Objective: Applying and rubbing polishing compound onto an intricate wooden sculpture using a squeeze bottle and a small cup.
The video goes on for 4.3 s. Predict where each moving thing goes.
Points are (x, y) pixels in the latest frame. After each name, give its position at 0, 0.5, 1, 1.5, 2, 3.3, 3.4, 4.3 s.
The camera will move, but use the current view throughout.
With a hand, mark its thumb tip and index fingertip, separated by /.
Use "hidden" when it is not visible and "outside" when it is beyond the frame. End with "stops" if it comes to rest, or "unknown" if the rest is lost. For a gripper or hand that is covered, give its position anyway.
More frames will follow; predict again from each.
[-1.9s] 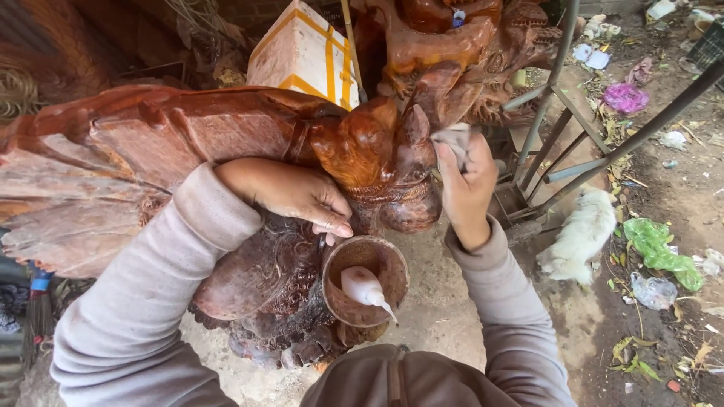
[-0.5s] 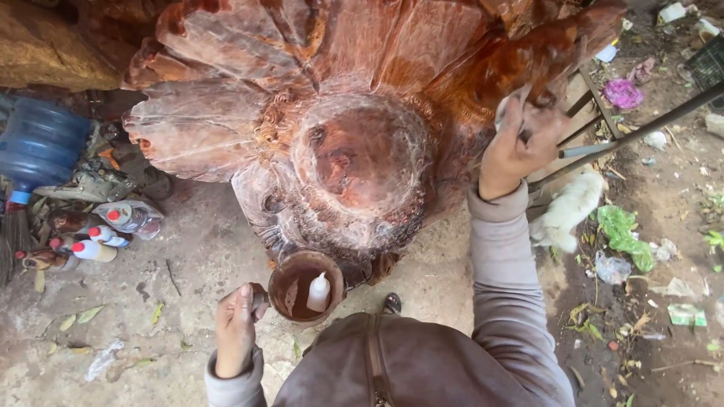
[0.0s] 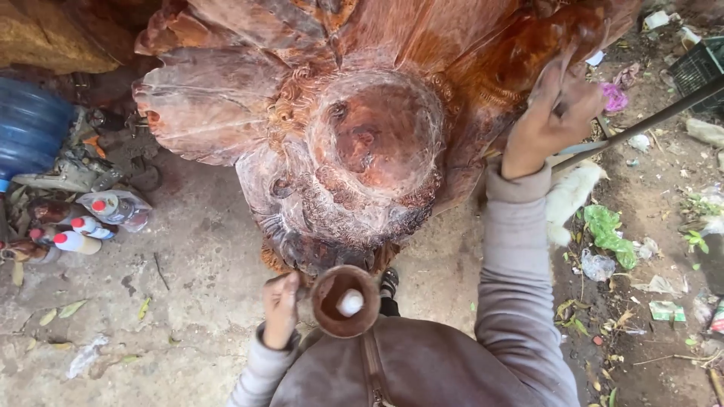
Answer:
brown cup with handle: (345, 301) (386, 287) (389, 278) (389, 278) (389, 279) (407, 305) (419, 325) (535, 301)
small white squeeze bottle: (350, 303) (383, 291) (387, 286) (387, 286) (386, 287) (404, 306) (417, 331) (535, 309)
folded piece of sandpaper: (541, 88) (488, 101) (478, 101) (508, 74) (533, 70) (470, 200) (448, 240) (505, 148)
left hand: (293, 280)/(300, 302) (349, 243)/(347, 270) (353, 235)/(359, 262) (353, 236)/(357, 264) (352, 238)/(353, 267) (383, 259)/(366, 285) (404, 271)/(383, 295) (478, 143)/(492, 139)
right hand: (558, 75)/(546, 97) (483, 78)/(504, 109) (471, 83)/(503, 117) (512, 45)/(569, 74) (541, 41)/(585, 54) (468, 199)/(476, 204) (446, 235)/(451, 241) (513, 259)/(488, 256)

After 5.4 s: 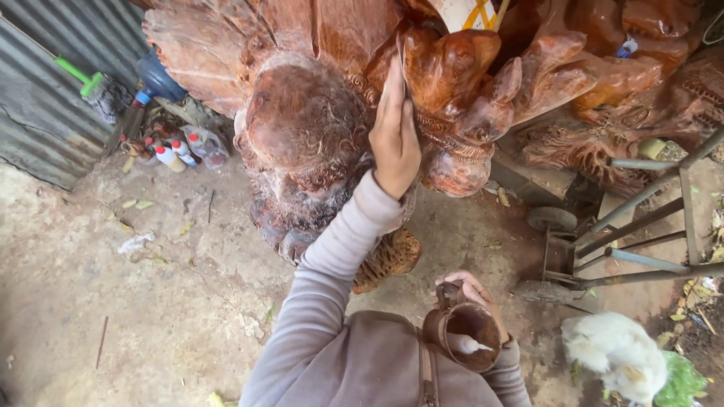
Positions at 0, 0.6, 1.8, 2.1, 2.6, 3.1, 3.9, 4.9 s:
brown cup with handle: (465, 336) (468, 329) (462, 323) (458, 320) (462, 324) (462, 328) (463, 329) (456, 325)
small white squeeze bottle: (464, 344) (467, 338) (464, 331) (461, 327) (465, 332) (466, 335) (465, 335) (458, 332)
folded piece of sandpaper: (399, 54) (420, 68) (410, 106) (413, 88) (413, 105) (409, 109) (410, 112) (399, 176)
left hand: (405, 102)/(393, 70) (395, 110)/(429, 79) (399, 139)/(420, 113) (404, 119)/(418, 96) (400, 141)/(417, 112) (396, 152)/(407, 117) (407, 145)/(410, 118) (405, 205)/(399, 178)
right hand: (463, 284)/(445, 283) (463, 280)/(446, 279) (456, 276)/(440, 274) (451, 271)/(432, 274) (455, 275)/(437, 277) (458, 281)/(441, 279) (457, 278)/(438, 279) (450, 275)/(431, 273)

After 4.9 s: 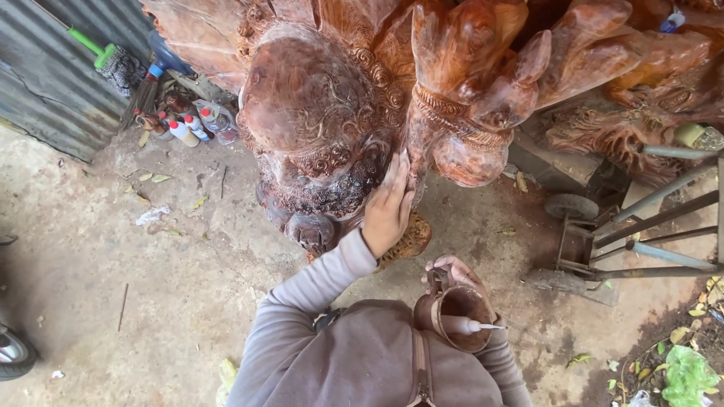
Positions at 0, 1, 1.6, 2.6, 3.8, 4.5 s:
brown cup with handle: (459, 318) (461, 321) (444, 322) (447, 316) (284, 262) (306, 242)
small white squeeze bottle: (460, 324) (462, 328) (445, 327) (447, 328) (287, 267) (311, 238)
folded piece of sandpaper: (405, 162) (409, 141) (421, 259) (445, 262) (465, 105) (476, 82)
left hand: (410, 193)/(404, 164) (404, 176)/(414, 151) (407, 277)/(427, 267) (427, 345)/(436, 274) (245, 287)/(256, 256) (259, 224)/(285, 223)
right hand: (455, 267)/(436, 263) (455, 271)/(436, 268) (443, 258)/(428, 235) (445, 256)/(435, 256) (462, 120)/(476, 83) (478, 122)/(481, 86)

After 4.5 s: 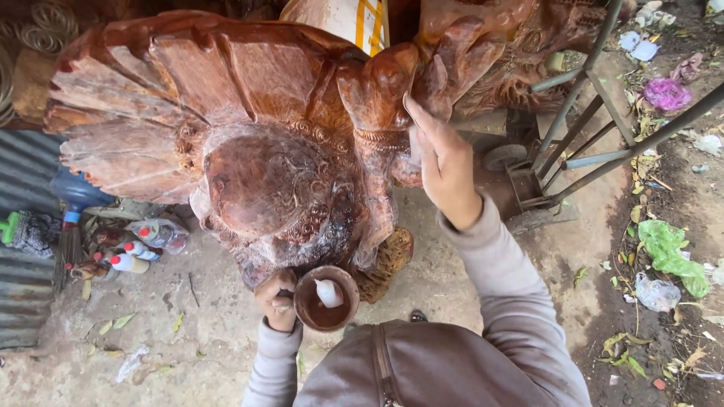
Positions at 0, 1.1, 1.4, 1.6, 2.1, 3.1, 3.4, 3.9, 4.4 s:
folded piece of sandpaper: (408, 104) (403, 60) (393, 51) (383, 42) (400, 30) (402, 136) (353, 161) (377, 146) (399, 143)
right hand: (424, 132)/(414, 106) (420, 97)/(409, 68) (417, 91)/(403, 56) (411, 55)/(392, 34) (428, 65)/(404, 32) (398, 150)/(402, 134) (388, 178)/(363, 168) (399, 156)/(377, 149) (406, 148)/(401, 139)

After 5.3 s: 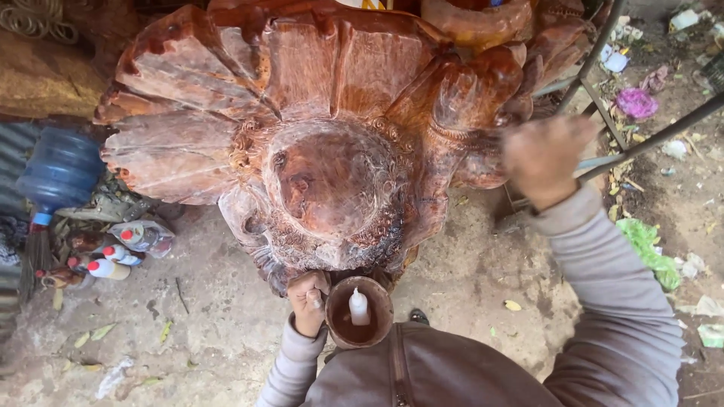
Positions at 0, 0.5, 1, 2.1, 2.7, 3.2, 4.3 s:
small white squeeze bottle: (359, 308) (357, 305) (359, 306) (367, 306) (377, 301) (374, 301) (364, 312)
folded piece of sandpaper: (482, 110) (486, 84) (478, 107) (492, 122) (505, 56) (505, 67) (482, 46)
left hand: (280, 292)/(296, 293) (280, 281)/(297, 285) (268, 275)/(286, 281) (312, 297)/(328, 302) (320, 305)/(339, 310) (318, 290)/(334, 308) (319, 286)/(328, 309)
right hand: (528, 127)/(528, 145) (478, 75)/(489, 83) (475, 98)/(476, 104) (496, 119)/(504, 110) (497, 58)/(525, 68) (486, 70)/(520, 76) (496, 31)/(496, 51)

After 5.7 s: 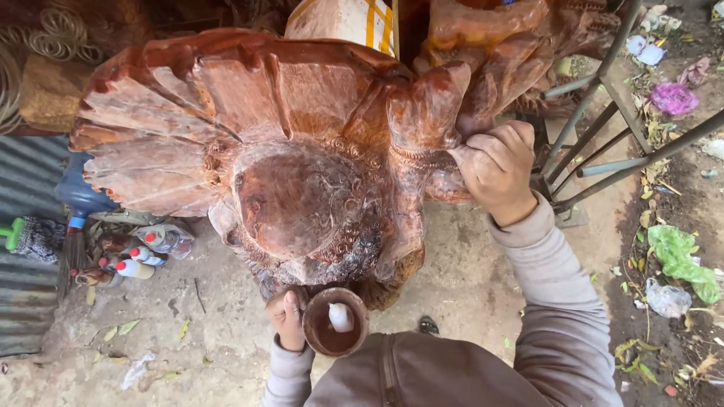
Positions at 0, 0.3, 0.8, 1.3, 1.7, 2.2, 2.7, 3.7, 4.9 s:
brown cup with handle: (335, 322) (337, 322) (335, 323) (335, 323) (338, 324) (342, 321) (344, 321) (301, 333) (306, 332)
small white squeeze bottle: (340, 317) (340, 317) (338, 317) (338, 319) (341, 320) (343, 316) (345, 317) (305, 329) (305, 329)
folded piece of sandpaper: (455, 149) (443, 154) (456, 141) (462, 144) (461, 157) (444, 109) (447, 122) (371, 123) (395, 105)
left hand: (289, 293)/(303, 315) (291, 294)/(304, 316) (289, 293)/(301, 316) (293, 293)/(303, 316) (296, 291)/(307, 315) (297, 292)/(306, 315) (300, 295)/(310, 316) (271, 289)/(272, 314) (279, 273)/(289, 305)
right hand: (446, 141)/(462, 153) (453, 142)/(458, 160) (456, 132)/(458, 134) (464, 122)/(461, 130) (443, 144)/(450, 146) (424, 105)/(456, 113) (436, 116)/(449, 112) (366, 143)/(375, 121) (373, 139)/(380, 113)

